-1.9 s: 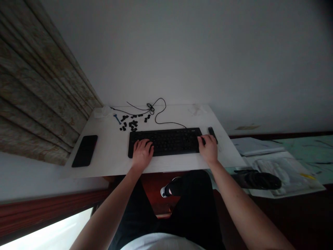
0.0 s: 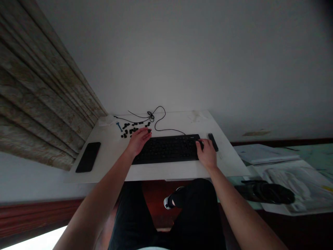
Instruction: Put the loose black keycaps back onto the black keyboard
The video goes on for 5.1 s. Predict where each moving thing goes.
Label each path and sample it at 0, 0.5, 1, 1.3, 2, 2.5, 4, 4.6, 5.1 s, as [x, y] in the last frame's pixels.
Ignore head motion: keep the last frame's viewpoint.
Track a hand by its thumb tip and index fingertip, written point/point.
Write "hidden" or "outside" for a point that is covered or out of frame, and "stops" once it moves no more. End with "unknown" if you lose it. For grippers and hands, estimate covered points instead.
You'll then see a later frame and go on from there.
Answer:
black keycap: [149, 131] [167, 149] [164, 158] [167, 154] [211, 146] [198, 145] [194, 146] hidden hidden
left hand: [148, 131]/[148, 129] [166, 150]/[165, 148] [166, 160]/[165, 157] [147, 155]/[150, 152] [145, 155]/[147, 150] [146, 154]/[147, 149] [146, 155]/[147, 149] [145, 154]/[146, 150] [137, 143]/[137, 138]
right hand: [197, 143]/[198, 141] [191, 148]/[190, 145] [165, 162]/[164, 162] [166, 157]/[166, 156] [209, 144]/[212, 145] [197, 146]/[197, 147] [192, 148]/[197, 145] [203, 134]/[209, 140] [208, 144]/[207, 149]

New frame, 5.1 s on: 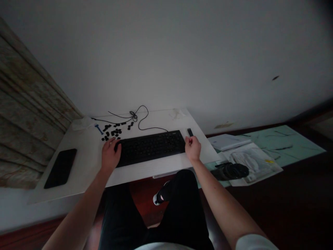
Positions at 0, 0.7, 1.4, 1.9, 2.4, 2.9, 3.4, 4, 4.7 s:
black keycap: hidden hidden hidden hidden [107, 129] [124, 135] [144, 148] [156, 146] [160, 147]
left hand: [120, 145]/[121, 140] [113, 134]/[112, 134] [113, 134]/[113, 134] [111, 135]/[112, 133] [108, 134]/[109, 129] [124, 137]/[124, 134] [143, 152]/[145, 147] [132, 154]/[134, 150] [132, 154]/[134, 151]
right hand: [187, 138]/[187, 142] [188, 137]/[187, 139] [188, 137]/[187, 140] [188, 137]/[187, 139] [188, 137]/[187, 140] [167, 143]/[167, 141] [143, 148]/[141, 152] [156, 149]/[156, 145] [161, 149]/[160, 146]

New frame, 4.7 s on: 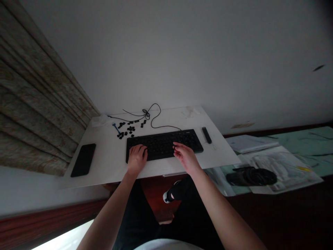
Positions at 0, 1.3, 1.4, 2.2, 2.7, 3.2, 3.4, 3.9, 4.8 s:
black keycap: [174, 146] [152, 135] [149, 135] stops
left hand: [146, 151]/[148, 149] [136, 148]/[137, 141] stops
right hand: [175, 148]/[174, 144] [151, 136]/[151, 136] [148, 137]/[147, 137] [144, 140]/[144, 139] stops

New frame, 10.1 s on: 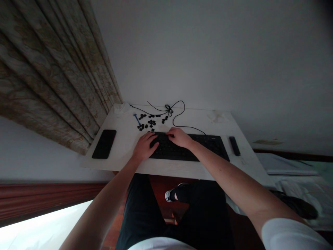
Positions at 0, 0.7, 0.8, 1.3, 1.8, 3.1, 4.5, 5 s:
left hand: [157, 143]/[158, 137] [157, 143]/[158, 137] [157, 143]/[158, 137] [157, 143]/[158, 137] [157, 143]/[158, 137] [157, 143]/[158, 137] [157, 143]/[158, 137] [147, 128]/[151, 126]
right hand: [168, 137]/[164, 137] [166, 136]/[163, 135] [167, 134]/[164, 134] [168, 136]/[164, 135] [168, 136]/[162, 134] [167, 137]/[165, 136] [219, 144]/[217, 144] [219, 144]/[216, 145]

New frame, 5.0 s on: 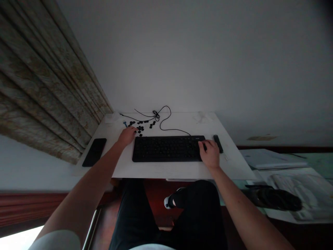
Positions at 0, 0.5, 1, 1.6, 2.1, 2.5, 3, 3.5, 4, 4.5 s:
black keycap: hidden [136, 127] [156, 144] [166, 155] [172, 157] [190, 159] stops
left hand: [135, 134]/[139, 132] [137, 129]/[137, 128] [154, 144]/[155, 144] [166, 156]/[167, 157] [170, 159]/[171, 158] [153, 151]/[156, 150] [140, 147]/[141, 146] stops
right hand: [200, 143]/[200, 144] [200, 143]/[200, 144] [195, 145]/[193, 145] [167, 157]/[164, 153] [172, 162]/[172, 161] [189, 161]/[188, 160] stops

